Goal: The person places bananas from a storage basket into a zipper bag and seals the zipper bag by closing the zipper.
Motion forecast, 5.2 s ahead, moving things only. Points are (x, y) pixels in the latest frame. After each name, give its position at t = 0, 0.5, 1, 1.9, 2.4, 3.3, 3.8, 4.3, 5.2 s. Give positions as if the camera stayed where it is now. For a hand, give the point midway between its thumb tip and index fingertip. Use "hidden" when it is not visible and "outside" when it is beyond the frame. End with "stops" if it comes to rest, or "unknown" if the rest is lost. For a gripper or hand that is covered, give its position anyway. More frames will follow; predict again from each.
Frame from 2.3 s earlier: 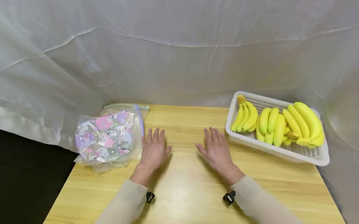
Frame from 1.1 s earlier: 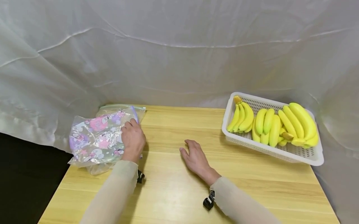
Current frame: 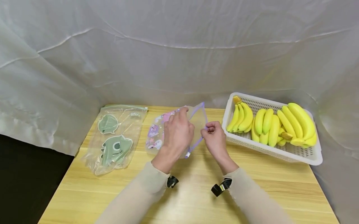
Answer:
purple cartoon-print zipper bag: (171, 131) (193, 125) (196, 133) (190, 141) (191, 144) (191, 146) (190, 146) (192, 146) (193, 145)
left hand: (188, 116) (183, 116) (176, 130) (173, 138) (183, 125) (184, 123) (179, 131) (179, 138) (179, 138)
right hand: (206, 128) (217, 122) (217, 121) (215, 130) (210, 130) (211, 131) (220, 133) (217, 132) (217, 136)

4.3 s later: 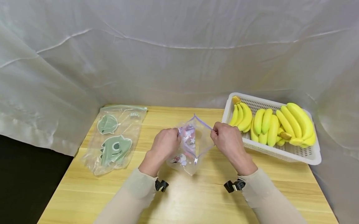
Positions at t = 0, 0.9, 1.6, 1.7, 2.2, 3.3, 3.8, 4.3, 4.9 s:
right hand: (216, 132) (216, 136) (218, 135) (217, 135) (218, 134) (255, 115) (247, 119) (245, 119) (250, 116)

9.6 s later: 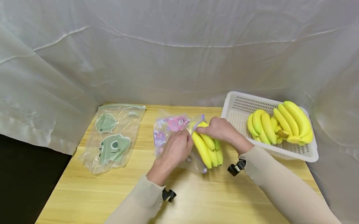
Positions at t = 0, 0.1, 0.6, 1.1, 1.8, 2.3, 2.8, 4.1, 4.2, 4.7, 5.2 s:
purple cartoon-print zipper bag: (177, 137) (174, 137) (173, 136) (174, 129) (173, 126) (177, 127) (180, 131) (180, 129) (183, 131) (198, 132) (197, 135)
small yellow banana bunch with brown stem: (207, 146) (205, 146) (201, 147) (199, 141) (197, 136) (200, 134) (199, 137) (190, 140) (191, 138) (196, 133) (194, 144)
left hand: (191, 139) (191, 139) (189, 138) (189, 147) (192, 137) (195, 136) (189, 134) (180, 135) (179, 133) (177, 123) (181, 126)
right hand: (204, 132) (203, 133) (200, 134) (204, 128) (201, 129) (203, 127) (199, 130) (204, 141) (206, 137) (221, 112) (217, 125)

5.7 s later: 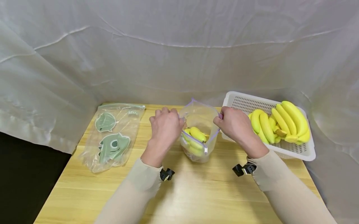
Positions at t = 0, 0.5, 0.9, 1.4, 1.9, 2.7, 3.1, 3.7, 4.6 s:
yellow banana bunch with green tips: (263, 126) (263, 126) (263, 126) (263, 126) (259, 125) (258, 124) (248, 122) (250, 122) (251, 121)
left hand: (180, 121) (184, 121) (186, 121) (188, 123) stops
right hand: (223, 121) (226, 118) (222, 117) (239, 118) (265, 118) (257, 123) (251, 121) (254, 115) (252, 117)

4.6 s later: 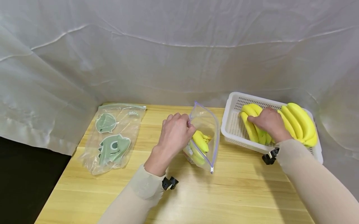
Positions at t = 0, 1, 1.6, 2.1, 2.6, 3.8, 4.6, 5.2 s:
small yellow banana bunch with brown stem: (199, 147) (200, 147) (200, 148) (200, 152) (198, 151) hidden (204, 155) (202, 153)
yellow banana bunch with green tips: (256, 124) (247, 119) (226, 135) (223, 140) (220, 139) (205, 136) (205, 133) (209, 131)
left hand: (190, 128) (191, 128) (193, 129) (197, 125) (195, 125) (187, 123) (186, 122) (188, 109)
right hand: (256, 119) (252, 107) (227, 121) (215, 125) (213, 121) (226, 143) (221, 114) (226, 127)

